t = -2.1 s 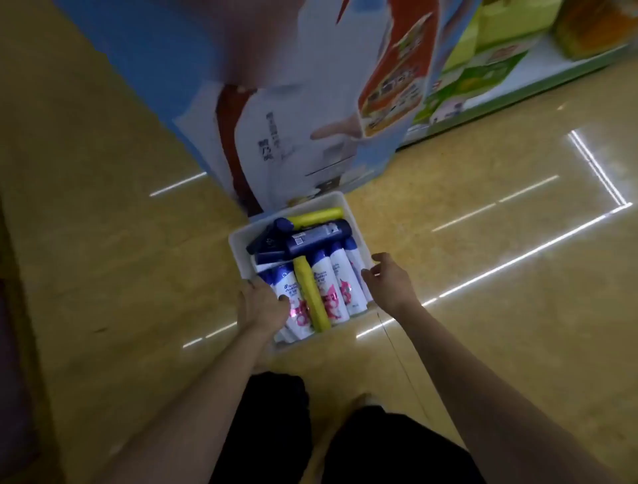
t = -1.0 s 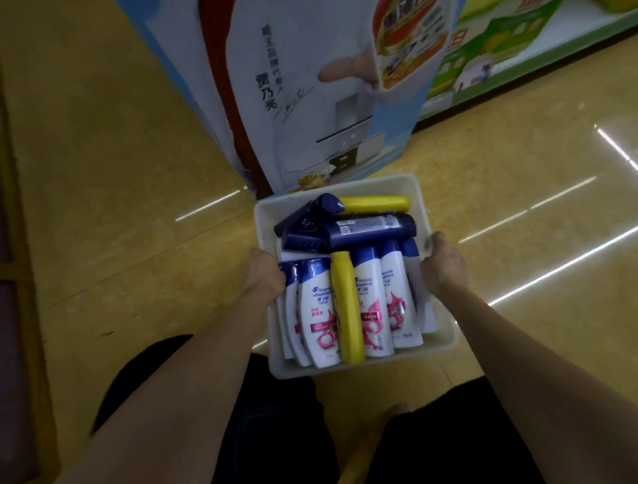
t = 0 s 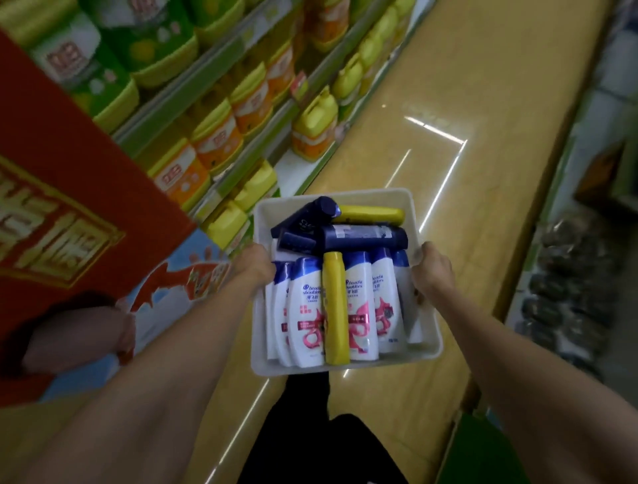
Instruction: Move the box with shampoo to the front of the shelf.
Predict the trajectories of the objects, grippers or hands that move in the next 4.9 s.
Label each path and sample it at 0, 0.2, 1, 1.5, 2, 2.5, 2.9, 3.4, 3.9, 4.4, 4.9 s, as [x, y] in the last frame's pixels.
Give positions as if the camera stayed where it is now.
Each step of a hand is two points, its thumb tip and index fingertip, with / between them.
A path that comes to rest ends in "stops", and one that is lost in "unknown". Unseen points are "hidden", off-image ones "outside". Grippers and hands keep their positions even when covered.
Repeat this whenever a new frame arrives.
white plastic box: [343, 281] [373, 223] [476, 11] outside outside outside outside outside outside outside outside
left hand: [268, 263]/[258, 258] [301, 198]/[293, 194] outside outside outside outside outside outside outside outside outside
right hand: [419, 257]/[418, 255] [450, 205]/[447, 206] outside/[536, 7] outside outside outside outside outside outside outside outside

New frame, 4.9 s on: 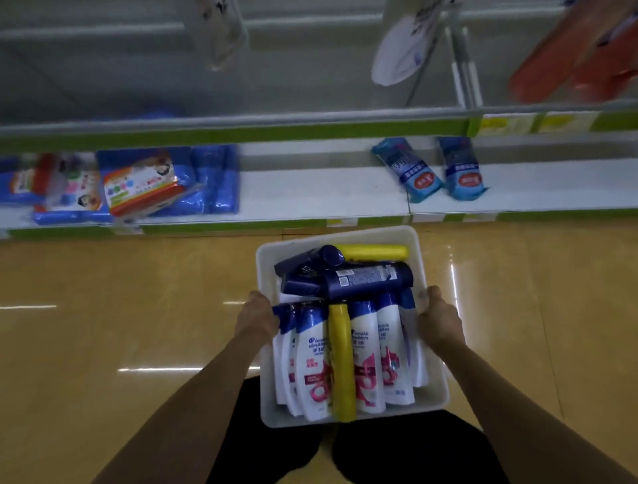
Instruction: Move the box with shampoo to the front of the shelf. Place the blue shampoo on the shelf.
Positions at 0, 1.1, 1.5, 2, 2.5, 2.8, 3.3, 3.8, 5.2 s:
white plastic box: [349, 325] [342, 282] stops
dark blue Clear shampoo bottle: [308, 260] [308, 260] [308, 260] [330, 249] [335, 253] [324, 269] hidden hidden hidden
dark blue Clear shampoo bottle: [367, 279] [367, 279] [367, 279] [355, 253] [351, 255] [343, 251] [369, 209] hidden hidden
left hand: [268, 316]/[258, 302] [299, 270]/[288, 259] [317, 247]/[313, 230] [324, 247]/[323, 235] [337, 256]/[333, 238] [326, 250]/[318, 236] [276, 86]/[281, 114] unknown
right hand: [422, 308]/[423, 295] [384, 276]/[395, 269] [353, 259]/[356, 241] [349, 252]/[347, 246] [347, 253]/[343, 251] [344, 260]/[354, 246] [362, 256]/[348, 208] unknown

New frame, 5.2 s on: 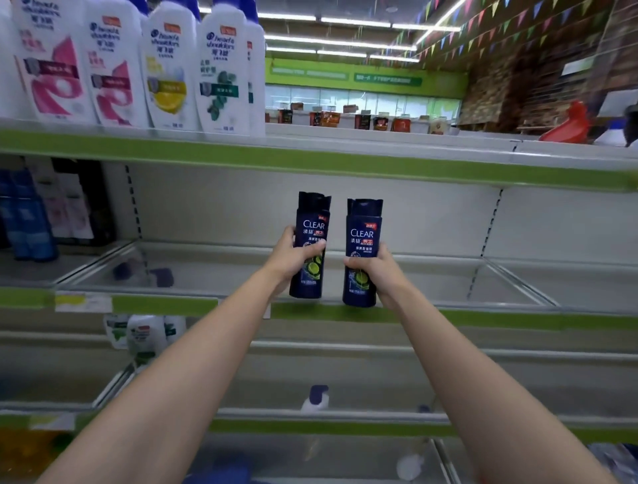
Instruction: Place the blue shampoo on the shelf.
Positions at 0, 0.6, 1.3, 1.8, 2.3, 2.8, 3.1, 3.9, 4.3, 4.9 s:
dark blue Clear shampoo bottle: [310, 245] [318, 222] [321, 219] [324, 216] hidden hidden hidden hidden hidden hidden
dark blue Clear shampoo bottle: [362, 252] [349, 232] [334, 231] [331, 229] [332, 236] stops
left hand: [325, 247]/[310, 232] [328, 228]/[314, 212] [321, 247]/[325, 227] [317, 249]/[314, 230] [315, 264]/[310, 251] [341, 443]/[326, 397] outside/[361, 471] outside outside outside
right hand: [340, 262]/[355, 243] [332, 242]/[346, 228] [321, 248]/[335, 234] [312, 242]/[337, 232] [338, 273]/[357, 252] [353, 435]/[360, 384] outside/[391, 461] outside outside outside

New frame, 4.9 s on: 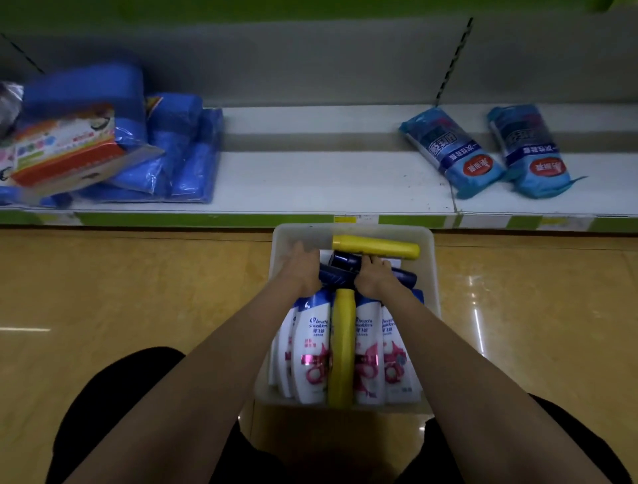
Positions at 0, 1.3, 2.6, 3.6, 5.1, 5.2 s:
dark blue Clear shampoo bottle: [337, 276] [340, 236] hidden hidden hidden hidden
dark blue Clear shampoo bottle: [371, 268] [372, 235] hidden hidden hidden hidden
left hand: [317, 278]/[315, 258] [343, 206]/[334, 198] unknown
right hand: [359, 277]/[366, 255] [357, 230]/[360, 216] unknown

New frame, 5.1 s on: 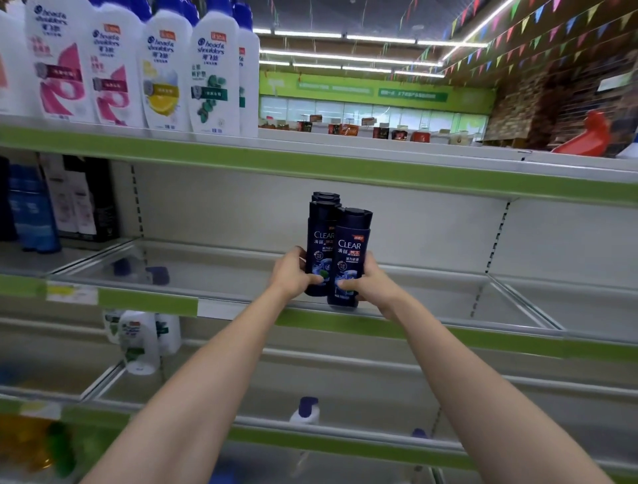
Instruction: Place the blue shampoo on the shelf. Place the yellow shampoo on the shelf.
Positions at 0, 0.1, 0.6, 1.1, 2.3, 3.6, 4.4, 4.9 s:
dark blue Clear shampoo bottle: [349, 257] [345, 257] [327, 255] stops
left hand: [322, 280]/[309, 260] [323, 277]/[308, 260] [303, 276]/[304, 262] [295, 282]/[299, 278] outside outside outside outside
right hand: [335, 285]/[347, 257] [335, 284]/[351, 259] [318, 279]/[337, 259] [328, 295]/[348, 277] outside outside outside outside

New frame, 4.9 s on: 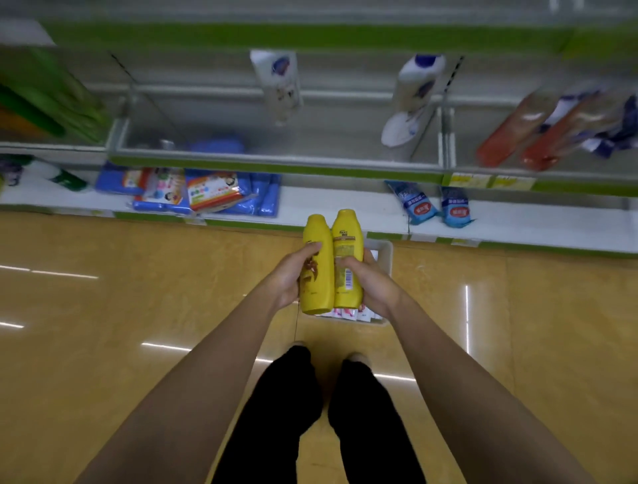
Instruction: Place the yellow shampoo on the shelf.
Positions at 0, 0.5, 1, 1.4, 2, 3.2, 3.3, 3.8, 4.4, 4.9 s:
yellow shampoo bottle: [317, 264] [312, 160] outside hidden hidden hidden hidden hidden hidden hidden
yellow shampoo bottle: [347, 258] [366, 175] outside hidden hidden hidden hidden hidden hidden hidden
left hand: [323, 245]/[333, 253] [330, 128]/[324, 143] outside unknown
right hand: [334, 262]/[335, 251] [367, 149]/[340, 169] outside unknown

